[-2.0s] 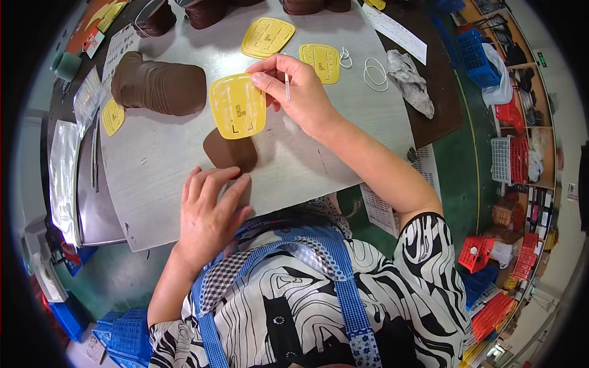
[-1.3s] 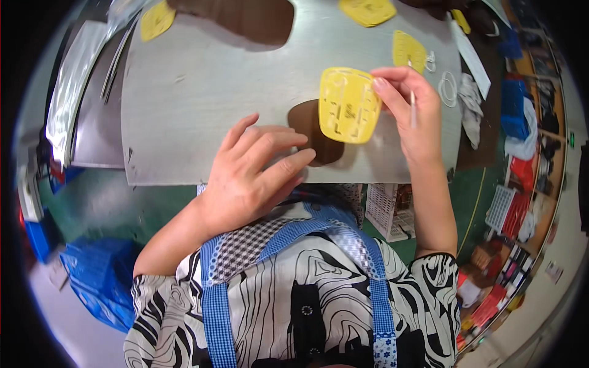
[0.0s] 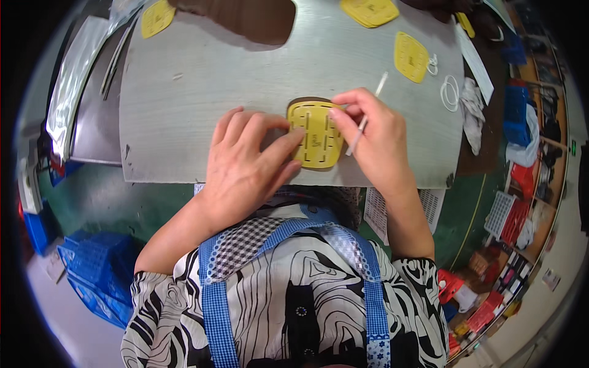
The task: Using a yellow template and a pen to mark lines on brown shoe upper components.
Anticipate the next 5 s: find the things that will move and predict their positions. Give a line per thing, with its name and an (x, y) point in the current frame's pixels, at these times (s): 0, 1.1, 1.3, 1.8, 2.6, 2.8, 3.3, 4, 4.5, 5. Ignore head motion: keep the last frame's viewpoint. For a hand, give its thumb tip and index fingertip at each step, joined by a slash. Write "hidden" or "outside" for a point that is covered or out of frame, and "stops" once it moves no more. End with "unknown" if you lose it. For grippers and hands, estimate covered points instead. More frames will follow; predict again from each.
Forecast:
yellow slotted template: (316, 134) (315, 132) (296, 133) (287, 128) (309, 131) (306, 133) (307, 134) (306, 136) (308, 134) (309, 130)
thin white marking pen: (366, 115) (362, 111) (336, 108) (320, 97) (362, 107) (360, 108) (357, 105) (329, 108) (334, 89) (373, 142)
left hand: (291, 165)/(299, 132) (286, 160)/(296, 129) (268, 159)/(278, 131) (260, 157)/(267, 131) (279, 159)/(286, 130) (283, 163)/(288, 133) (285, 164)/(290, 135) (286, 162)/(287, 138) (286, 160)/(288, 136) (285, 158)/(289, 131)
right hand: (328, 115)/(335, 106) (327, 112)/(338, 107) (309, 112)/(320, 105) (297, 106)/(308, 100) (322, 109)/(333, 107) (322, 108)/(333, 107) (321, 108)/(332, 104) (293, 113)/(296, 114) (300, 96)/(304, 99) (349, 129)/(349, 131)

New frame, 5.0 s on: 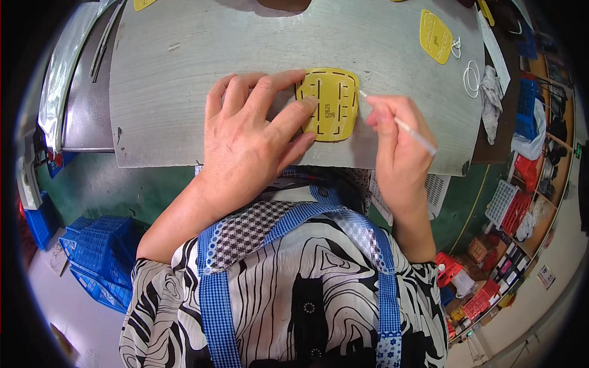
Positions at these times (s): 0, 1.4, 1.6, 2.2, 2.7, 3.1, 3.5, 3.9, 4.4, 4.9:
yellow slotted template: (329, 104) (329, 102) (330, 102) (331, 103) (330, 102) (330, 102) (329, 101) (328, 100) (383, 75) (340, 112)
thin white marking pen: (399, 123) (396, 111) (375, 97) (397, 106) (397, 103) (388, 164) (403, 101) (405, 154) (428, 98) (396, 112)
brown shoe upper piece: hidden hidden hidden hidden hidden hidden hidden hidden (380, 79) (403, 62)
brown shoe upper piece: hidden hidden hidden hidden hidden hidden hidden hidden outside (322, 85)
right hand: (374, 107)/(373, 109) (345, 97)/(339, 99) (336, 85)/(337, 87) (363, 90)/(357, 92) (367, 91)/(355, 91) (351, 143)/(350, 143) (365, 88)/(360, 91) (361, 139)/(356, 131) (401, 63)/(410, 63) (368, 85)/(370, 81)

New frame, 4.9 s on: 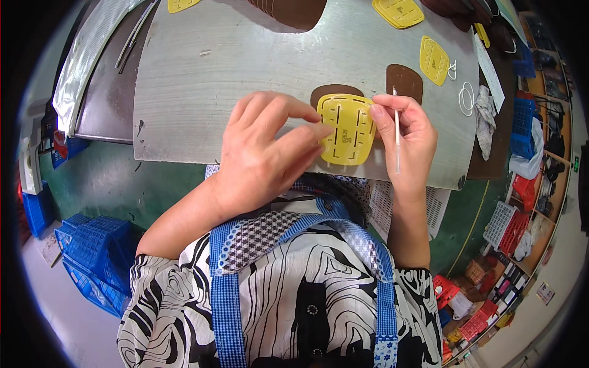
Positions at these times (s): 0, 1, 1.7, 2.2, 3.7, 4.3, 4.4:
yellow slotted template: (347, 129) (342, 119) stops
thin white marking pen: (397, 130) (392, 105) (383, 79) (376, 93) (384, 110) (413, 138) (404, 116)
left hand: (312, 153)/(332, 131) (316, 143)/(324, 114) (317, 143)/(325, 119) (314, 141)/(324, 114) (317, 141)/(324, 100) (314, 142)/(338, 113) (315, 140)/(339, 115)
right hand: (372, 105)/(374, 102) (366, 88)/(359, 89) (358, 73)/(357, 80) (345, 86)/(347, 91) (354, 98)/(350, 103) (384, 120)/(372, 123) (376, 101)/(367, 104)

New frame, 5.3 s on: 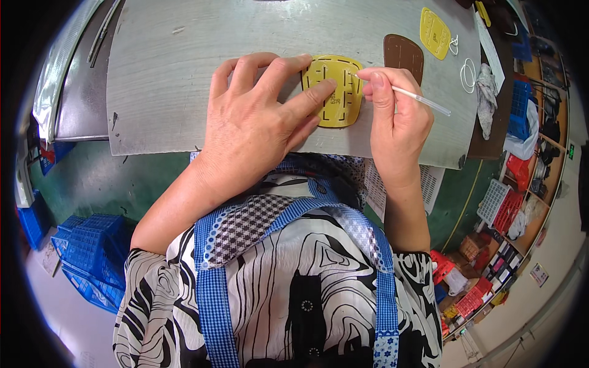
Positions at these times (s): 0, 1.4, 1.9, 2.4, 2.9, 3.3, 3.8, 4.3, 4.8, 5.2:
yellow slotted template: hidden (404, 61) (374, 68) (354, 108) (335, 101) (333, 100) (329, 99) (331, 97) (336, 99) (336, 96)
thin white marking pen: (403, 92) (438, 90) (432, 101) (418, 117) (391, 110) (386, 107) (370, 74) (373, 51) (410, 101) (407, 100)
brown shoe upper piece: hidden (387, 57) (407, 63) stops
brown shoe upper piece: hidden outside (313, 77) (330, 92) stops
right hand: (371, 74)/(365, 77) (425, 64)/(434, 68) (405, 67)/(412, 63) (385, 96)/(393, 87) (359, 92)/(371, 83) (357, 90)/(370, 82) (331, 65)/(323, 73) (340, 46)/(335, 54) (385, 83)/(376, 89) (370, 81)/(360, 85)

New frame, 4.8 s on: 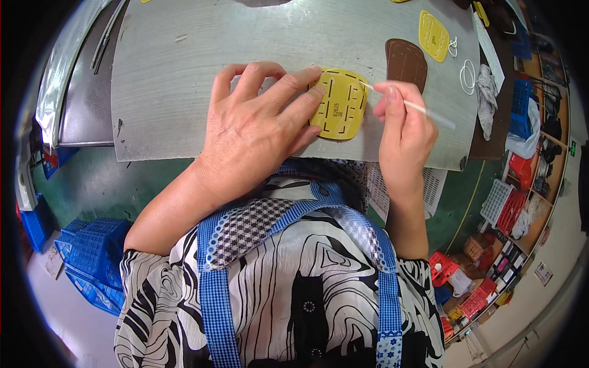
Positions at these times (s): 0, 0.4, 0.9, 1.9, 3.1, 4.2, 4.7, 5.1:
yellow slotted template: (339, 104) (338, 101) (340, 100) (339, 101) (336, 101) (368, 107) (321, 93) (320, 93)
thin white marking pen: (411, 105) (407, 105) (374, 141) (406, 109) (397, 141) (428, 112) (380, 85) (376, 80)
left hand: (301, 128)/(317, 90) (306, 122)/(315, 84) (307, 122)/(316, 82) (307, 120)/(334, 96) (304, 120)/(332, 93) (306, 162)/(323, 118) (298, 125)/(306, 84) (300, 124)/(306, 82)
right hand: (387, 88)/(377, 93) (371, 86)/(362, 91) (335, 129)/(338, 132) (373, 89)/(365, 90) (369, 119)/(364, 121) (403, 87)/(403, 80) (343, 67)/(350, 58) (345, 65)/(359, 48)

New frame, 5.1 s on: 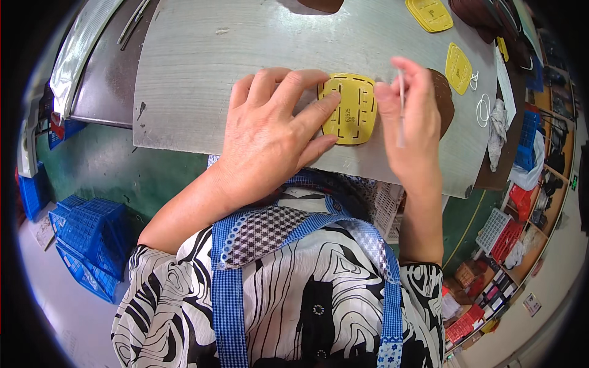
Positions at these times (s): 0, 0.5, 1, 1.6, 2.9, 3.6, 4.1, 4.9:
yellow slotted template: (349, 109) (348, 109) (349, 107) (350, 105) (348, 107) (346, 106) (368, 114) (358, 118)
thin white marking pen: (401, 104) (384, 69) (428, 124) (385, 151) (397, 177) (408, 162) (413, 139) (412, 129)
brown shoe upper piece: hidden hidden hidden hidden hidden hidden (366, 115) (440, 101)
brown shoe upper piece: outside outside outside outside outside outside outside (363, 121)
left hand: (325, 137)/(338, 97) (323, 135)/(334, 112) (321, 132)/(333, 104) (323, 131)/(325, 90) (321, 130)/(345, 102) (320, 129)/(344, 101) (322, 109)/(351, 63) (327, 140)/(347, 108)
right hand: (375, 86)/(390, 71) (354, 66)/(350, 72) (402, 107)/(391, 112) (346, 133)/(350, 134) (366, 151)/(367, 151) (376, 138)/(371, 141) (382, 109)/(400, 98) (386, 102)/(389, 99)

